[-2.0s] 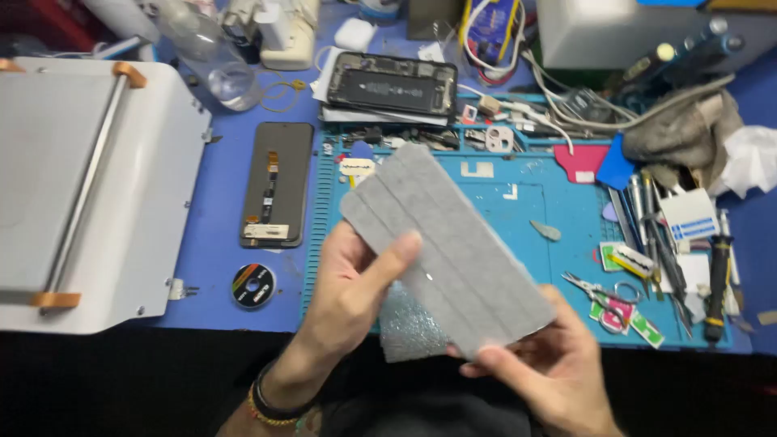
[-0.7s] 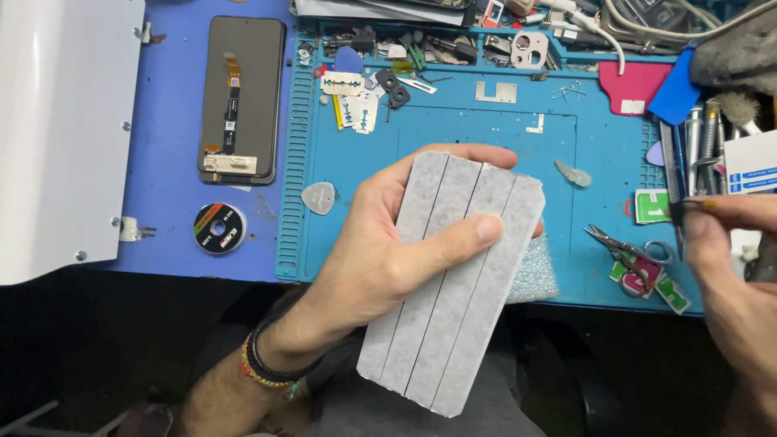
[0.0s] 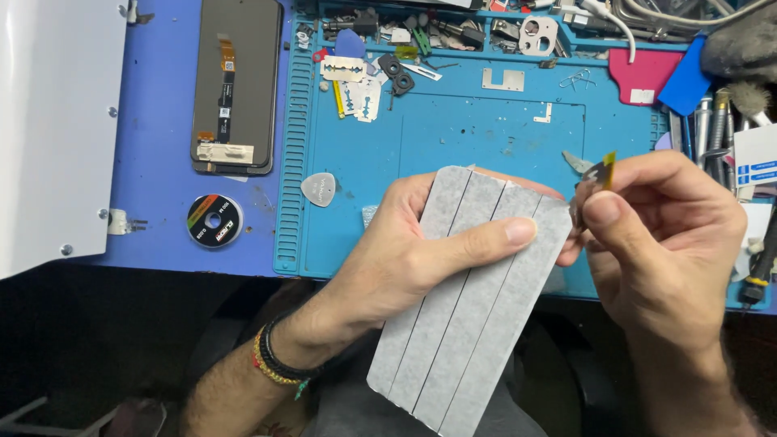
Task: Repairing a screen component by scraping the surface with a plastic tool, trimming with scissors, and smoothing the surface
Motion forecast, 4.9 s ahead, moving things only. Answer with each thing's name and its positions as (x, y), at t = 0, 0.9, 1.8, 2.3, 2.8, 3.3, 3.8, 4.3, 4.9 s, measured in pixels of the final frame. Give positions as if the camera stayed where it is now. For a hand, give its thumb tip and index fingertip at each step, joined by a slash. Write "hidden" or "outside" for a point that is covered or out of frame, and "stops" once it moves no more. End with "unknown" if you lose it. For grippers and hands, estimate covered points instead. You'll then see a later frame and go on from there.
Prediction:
razor blade with yellow taped edge: (597, 180) (614, 196) (614, 215) (609, 217) (644, 209) (615, 227) (604, 227) (608, 228) (598, 229)
left hand: (529, 229)/(554, 205) (539, 237)/(559, 219) (545, 241)/(567, 222) (543, 243)/(565, 224) (541, 242)/(563, 220) (543, 243)/(557, 232) (538, 243)/(551, 228) (541, 245)/(547, 234) (538, 241)/(533, 237)
right hand: (594, 200)/(604, 187) (624, 201)/(632, 195) (631, 207)/(648, 204) (621, 205)/(632, 205) (664, 203)/(656, 196) (637, 215)/(636, 210) (626, 209)/(628, 210) (633, 210)/(639, 209) (624, 217)/(624, 213)

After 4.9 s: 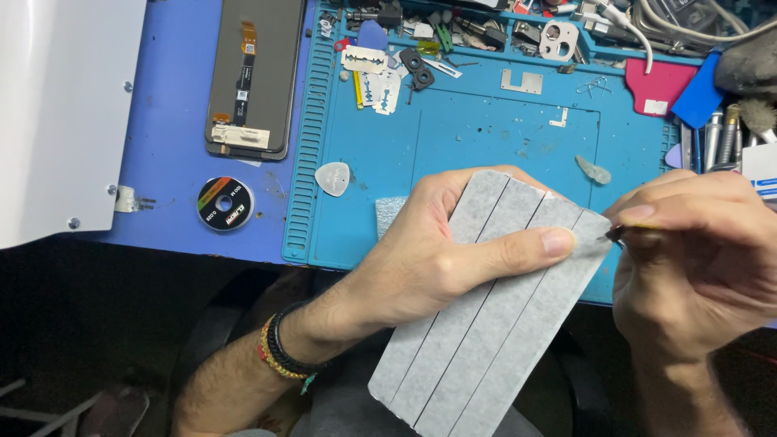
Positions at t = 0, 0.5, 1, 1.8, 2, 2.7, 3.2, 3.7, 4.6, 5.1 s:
razor blade with yellow taped edge: (624, 231) (621, 232) (638, 226) (646, 231) (647, 232) (647, 232) (655, 237) (642, 246) (661, 234) (618, 231)
left hand: (565, 240)/(557, 236) (559, 231)/(547, 231) (567, 238)/(551, 236) (572, 246)/(553, 242) (571, 246)/(554, 242) (570, 243)/(549, 243) (573, 243)/(548, 241) (569, 243)/(545, 241) (567, 233)/(535, 233) (564, 220)/(528, 225)
right hand: (643, 222)/(640, 219) (635, 219)/(629, 218) (664, 226)/(657, 213) (674, 230)/(663, 220) (672, 234)/(663, 221) (655, 231)/(651, 226) (670, 240)/(661, 226) (655, 243)/(655, 234) (645, 232)/(642, 225) (643, 221)/(641, 218)

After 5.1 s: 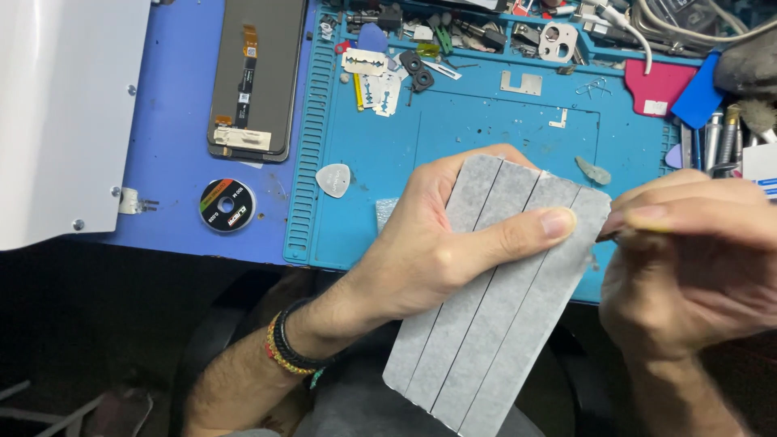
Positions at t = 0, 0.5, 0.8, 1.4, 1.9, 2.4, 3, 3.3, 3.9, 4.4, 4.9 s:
phone screen panel covered in gray tape: (497, 295) (488, 287) (493, 292) (486, 279) (489, 273) (474, 253) (481, 252) (459, 231) (483, 208) (499, 174) (507, 184)
razor blade with yellow taped edge: (620, 233) (588, 249) (625, 245) (585, 261) (604, 240) (548, 271) (588, 255) (606, 254) (518, 214) (634, 203) (571, 240)
curled white tape trimming: hidden hidden hidden (577, 284) (577, 284) (577, 284) (538, 318) (519, 335) hidden hidden (561, 266)
left hand: (566, 221)/(530, 226) (551, 202)/(527, 207) (560, 211)/(532, 218) (544, 187)/(519, 197) (547, 177)/(517, 190) (526, 154)/(482, 177) (531, 153)/(499, 172) (502, 135)/(464, 156) (516, 112)/(505, 88) (514, 146)/(519, 134) (543, 155)/(535, 157)
right hand: (645, 223)/(643, 220) (598, 231)/(601, 238) (624, 204)/(627, 233) (597, 244)/(598, 247) (607, 219)/(600, 229) (560, 254)/(559, 250) (588, 237)/(582, 243) (614, 244)/(614, 245) (525, 209)/(532, 209) (648, 192)/(646, 190) (572, 207)/(581, 224)

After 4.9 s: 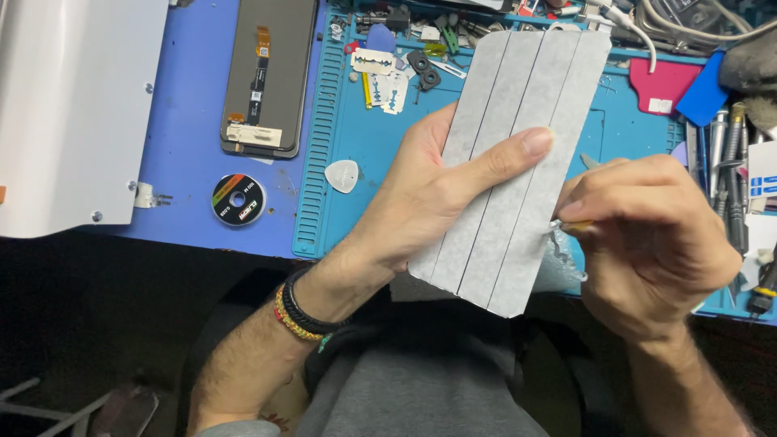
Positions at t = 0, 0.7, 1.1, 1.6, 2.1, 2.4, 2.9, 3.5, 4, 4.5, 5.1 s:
phone screen panel covered in gray tape: (507, 170) (525, 160) (511, 160) (510, 155) (493, 136) (492, 133) (486, 135) (481, 126) (480, 122) (455, 114) (476, 136)
razor blade with yellow taped edge: (572, 227) (622, 214) (565, 256) (593, 258) (541, 274) (533, 282) (610, 252) (576, 212) (557, 207) (566, 224) (634, 235)
curled white tape trimming: (561, 248) (572, 273) (538, 317) (531, 322) (526, 323) (516, 333) hidden hidden hidden hidden (581, 288)
left hand: (542, 140)/(535, 145) (547, 131)/(545, 139) (533, 126)/(530, 137) (533, 128)/(528, 136) (515, 107)/(514, 113) (516, 105)/(511, 117) (504, 102)/(513, 101) (496, 91)/(503, 78) (506, 89)/(499, 64) (458, 71)/(451, 39) (505, 110)/(504, 85)
right hand: (572, 195)/(580, 211) (637, 209)/(631, 201) (572, 229)/(568, 236) (598, 232)/(587, 237) (553, 255)/(548, 251) (547, 263)/(538, 257) (613, 253)/(609, 236) (580, 215)/(647, 201) (528, 237)/(542, 240) (541, 245)/(542, 245) (583, 243)/(591, 244)

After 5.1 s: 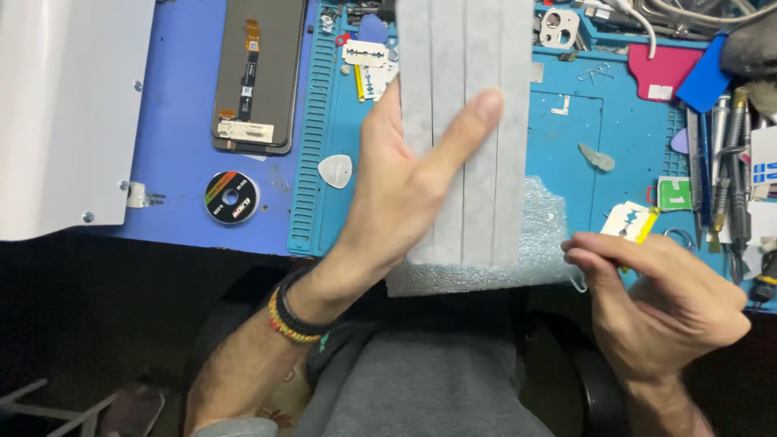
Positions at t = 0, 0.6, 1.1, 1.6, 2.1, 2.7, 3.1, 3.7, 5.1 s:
phone screen panel covered in gray tape: (465, 127) (469, 231) (461, 229) (461, 229) (461, 229) (461, 229) (461, 229) (461, 229) (478, 231)
razor blade with yellow taped edge: (629, 226) (667, 202) (537, 248) (557, 258) (544, 253) (512, 304) (580, 252) (607, 249) (612, 255)
curled white tape trimming: (577, 280) (622, 265) (588, 285) (546, 310) hidden hidden hidden hidden hidden
left hand: (490, 100)/(491, 74) (468, 214)/(453, 159) (542, 301)/(556, 284) (521, 297)/(536, 289) (535, 307)/(556, 271) (544, 353)/(523, 365) (479, 328)/(442, 340) (516, 348)/(560, 325) (528, 259)/(486, 153)
right hand: (577, 235)/(585, 235) (655, 222)/(636, 243) (542, 273)/(530, 278) (555, 287)/(538, 281) (526, 305)/(529, 269) (531, 363)/(497, 331) (612, 317)/(575, 292) (639, 273)/(649, 249) unknown

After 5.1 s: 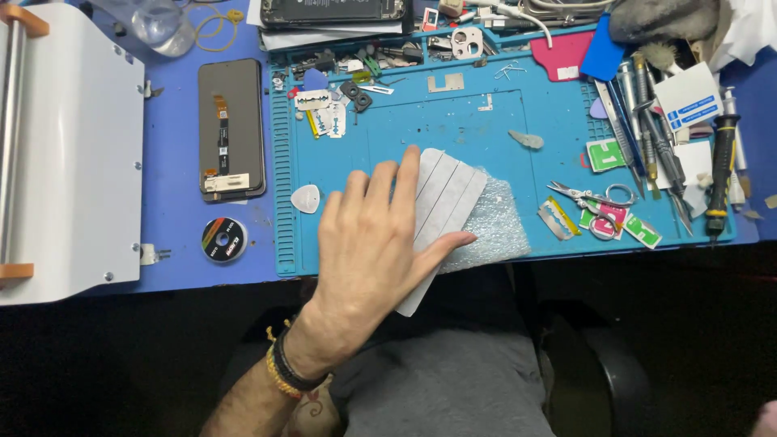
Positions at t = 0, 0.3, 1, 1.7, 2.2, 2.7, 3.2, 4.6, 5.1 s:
phone screen panel covered in gray tape: (431, 221) (438, 215) (455, 242) (469, 257) (465, 288) (463, 298) (471, 311) (476, 269) (458, 268)
left hand: (471, 234)/(408, 151) (476, 225)/(428, 131) (468, 244)/(437, 173) (478, 268)/(451, 242) (468, 275)/(451, 246) (473, 272)/(457, 248) (450, 274)/(440, 255) (505, 227)/(485, 208) (490, 212)/(479, 193)

